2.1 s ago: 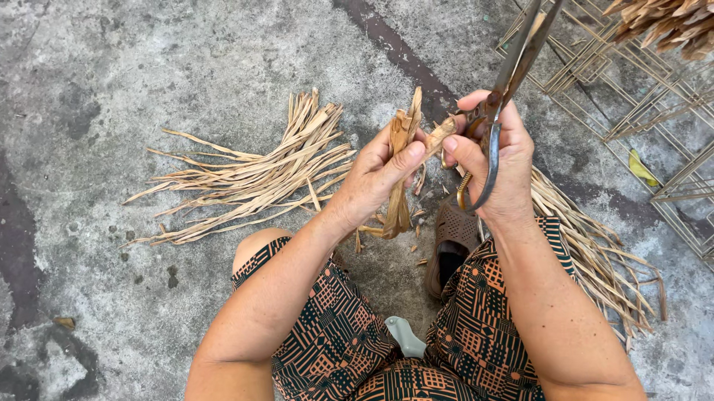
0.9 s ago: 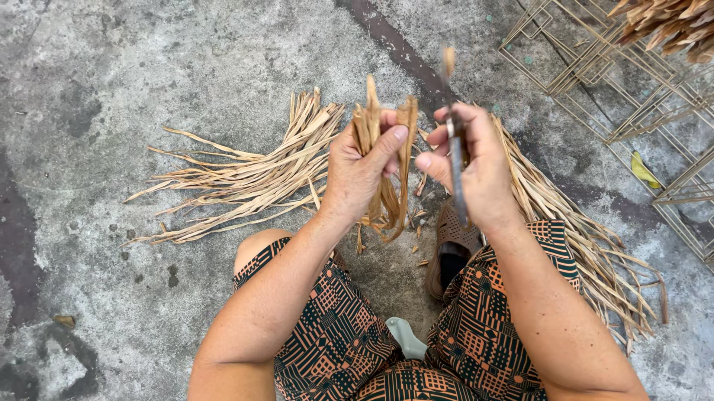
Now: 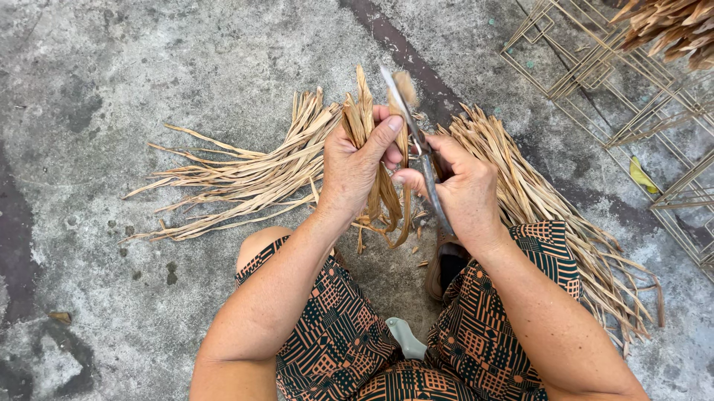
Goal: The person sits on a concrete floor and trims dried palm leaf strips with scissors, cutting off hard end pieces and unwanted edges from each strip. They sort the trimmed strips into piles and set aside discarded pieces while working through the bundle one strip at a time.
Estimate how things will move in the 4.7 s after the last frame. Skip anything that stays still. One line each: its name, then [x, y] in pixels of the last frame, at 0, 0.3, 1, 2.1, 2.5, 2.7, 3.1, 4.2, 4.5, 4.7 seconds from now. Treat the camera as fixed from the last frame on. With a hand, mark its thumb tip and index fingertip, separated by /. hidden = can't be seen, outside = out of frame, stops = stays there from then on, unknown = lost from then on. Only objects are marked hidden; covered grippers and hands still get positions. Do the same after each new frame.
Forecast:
large metal scissors: [418, 143] [437, 133] [446, 137] [422, 146] [421, 148] [423, 141] [427, 134] hidden hidden hidden
handful of dried palm strips: [379, 156] [377, 158] [381, 160] [374, 160] [373, 162] [374, 161] [375, 153] [459, 176] [396, 194] [399, 148]
left hand: [394, 123]/[395, 117] [391, 126]/[395, 117] [403, 135]/[406, 117] [387, 123]/[394, 115] [387, 123]/[392, 116] [386, 123]/[392, 115] [383, 116]/[400, 120] [458, 196]/[455, 196] [431, 150]/[440, 157] [417, 155]/[411, 157]
right hand: [395, 179]/[418, 139] [404, 163]/[420, 129] [413, 165]/[434, 124] [395, 181]/[420, 139] [390, 183]/[411, 139] [399, 176]/[415, 140] [397, 176]/[415, 132] unknown

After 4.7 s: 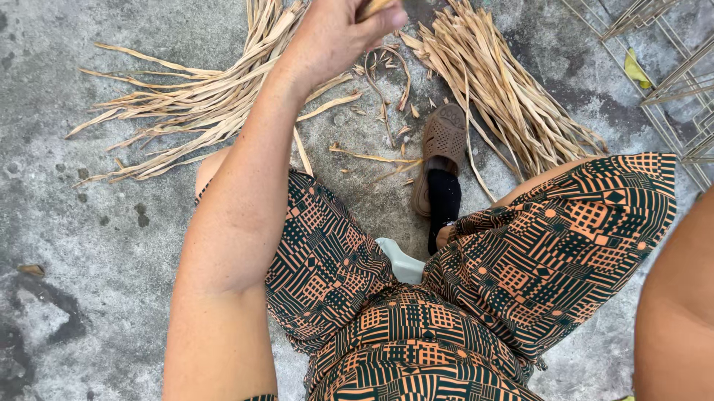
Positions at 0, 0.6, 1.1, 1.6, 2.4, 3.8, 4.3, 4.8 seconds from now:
large metal scissors: hidden hidden [538, 0] [591, 20] outside outside outside outside
handful of dried palm strips: [377, 9] outside hidden hidden hidden hidden hidden hidden
handful of dried palm strips: hidden hidden hidden hidden [242, 108] [255, 117] [248, 104] outside
left hand: [399, 15]/[392, 23] [337, 73]/[330, 36] [316, 47]/[306, 8] [221, 58]/[215, 50] [295, 86]/[291, 74] [301, 94]/[300, 90] [296, 78]/[289, 72] outside

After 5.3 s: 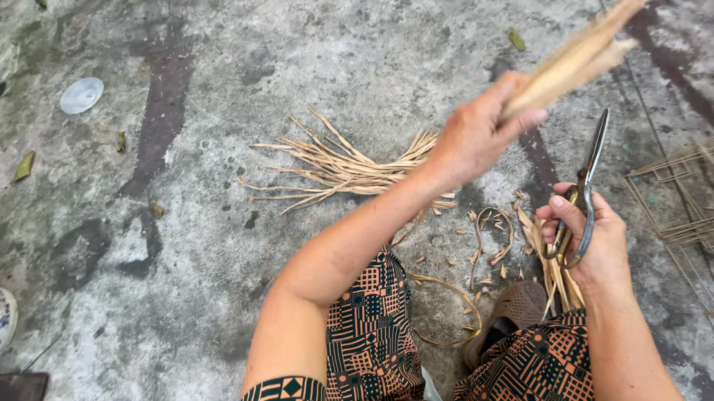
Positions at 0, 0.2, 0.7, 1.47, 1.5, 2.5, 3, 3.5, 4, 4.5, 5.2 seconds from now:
large metal scissors: [582, 184] [647, 177] [689, 174] [660, 178] [658, 179] [566, 188] [567, 194] [566, 189] [597, 180] [651, 181] [672, 185]
handful of dried palm strips: [519, 106] [538, 157] [534, 204] [541, 199] [539, 199] [518, 175] [517, 176] [518, 184] [533, 193] [538, 205] [552, 217]
left hand: [536, 114]/[529, 94] [565, 166]/[566, 152] [548, 203]/[556, 202] [558, 206]/[563, 203] [558, 207]/[564, 204] [540, 169]/[540, 168] [542, 168]/[540, 167] [542, 181]/[538, 181] [541, 178]/[555, 177] [548, 210]/[551, 216] [552, 226]/[553, 227]
right hand: [556, 199]/[557, 187] [602, 188]/[615, 172] [617, 194]/[645, 172] [592, 195]/[627, 170] [591, 196]/[626, 171] [520, 216]/[573, 183] [523, 213]/[573, 187] [530, 211]/[567, 186] [556, 200]/[584, 173] [594, 190]/[636, 174] [609, 194]/[656, 177]

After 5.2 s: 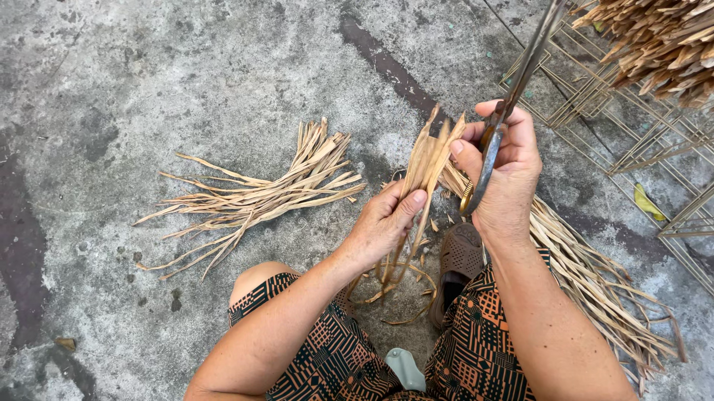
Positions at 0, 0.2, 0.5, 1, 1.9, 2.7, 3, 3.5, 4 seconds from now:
large metal scissors: [499, 114] [505, 106] [478, 104] [479, 122] [493, 121] [445, 168] [449, 165] [466, 155] [417, 179]
handful of dried palm strips: [416, 189] [403, 175] [427, 165] [411, 171] [371, 178] [344, 180] [346, 181] [378, 198] [362, 206]
left hand: [423, 195]/[430, 189] [406, 171]/[417, 172] [433, 170]/[450, 161] [417, 182]/[419, 171] [385, 159]/[373, 122] [376, 168]/[376, 153] [375, 170]/[378, 156] [396, 201]/[404, 195] [386, 201]/[390, 202]
right hand: [453, 145]/[483, 111] [454, 142]/[484, 107] [447, 140]/[467, 113] [427, 155]/[462, 117] [448, 158]/[466, 123] [434, 203]/[429, 166] [438, 199]/[434, 174] [443, 194]/[451, 144] [417, 217]/[422, 174]

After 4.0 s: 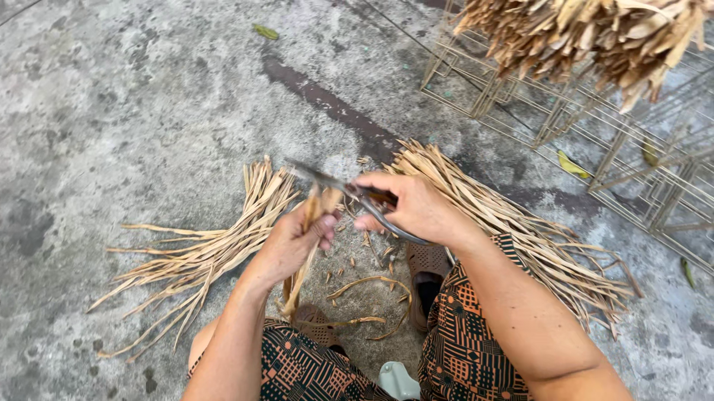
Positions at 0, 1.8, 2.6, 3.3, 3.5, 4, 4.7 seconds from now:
large metal scissors: [351, 192] [574, 141] [435, 157] [440, 131] [445, 136] [417, 153] [364, 178]
handful of dried palm strips: [310, 228] [546, 141] hidden hidden hidden hidden hidden
thin curved palm strip: [388, 280] [388, 280] [388, 280] [372, 274] [351, 227] [388, 206] [300, 197]
left hand: [331, 218]/[337, 219] [334, 216]/[325, 190] [333, 236]/[330, 225] [378, 260]/[365, 255] [355, 203]/[347, 199] [391, 238]/[395, 227] [244, 160]/[257, 165]
right hand: [359, 226]/[356, 186] [569, 161]/[575, 133] [422, 177]/[419, 152] [423, 147]/[428, 131] [423, 156]/[427, 134] [391, 182]/[401, 148] [354, 209]/[362, 171]

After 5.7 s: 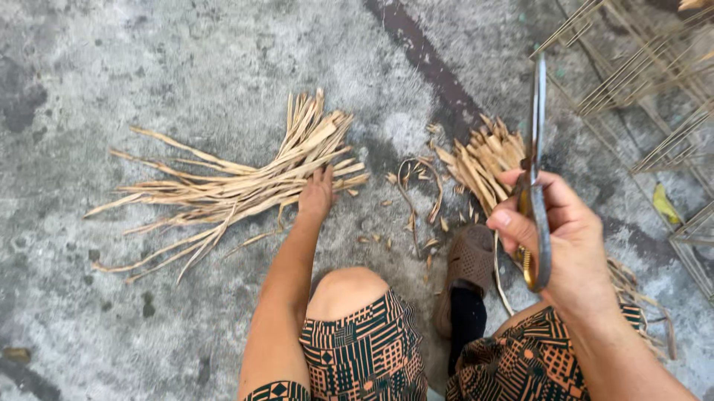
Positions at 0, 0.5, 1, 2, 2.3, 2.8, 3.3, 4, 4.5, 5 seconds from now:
large metal scissors: [532, 184] [500, 186] [506, 211] [676, 273] [588, 286] [534, 290] [535, 293] [593, 260] [663, 275] [635, 271]
handful of dried palm strips: [292, 192] [286, 200] [195, 295] [519, 357] [481, 328] [468, 324] [473, 324] [479, 316] [531, 364] [504, 364]
left hand: [341, 194]/[333, 158] [313, 187]/[301, 184] [248, 307]/[214, 281] [537, 321]/[533, 295] [510, 286]/[502, 265] [501, 280]/[496, 265] [503, 281]/[497, 259] [505, 280]/[507, 260] [530, 331]/[538, 296] [518, 318]/[518, 295]
right hand: [498, 215]/[504, 179] [472, 218]/[477, 180] [473, 237]/[482, 197] [585, 318]/[621, 255] [523, 340]/[582, 252] [484, 345]/[548, 267] [492, 345]/[530, 276] [527, 290]/[565, 250] [568, 309]/[607, 263] [558, 320]/[579, 264]

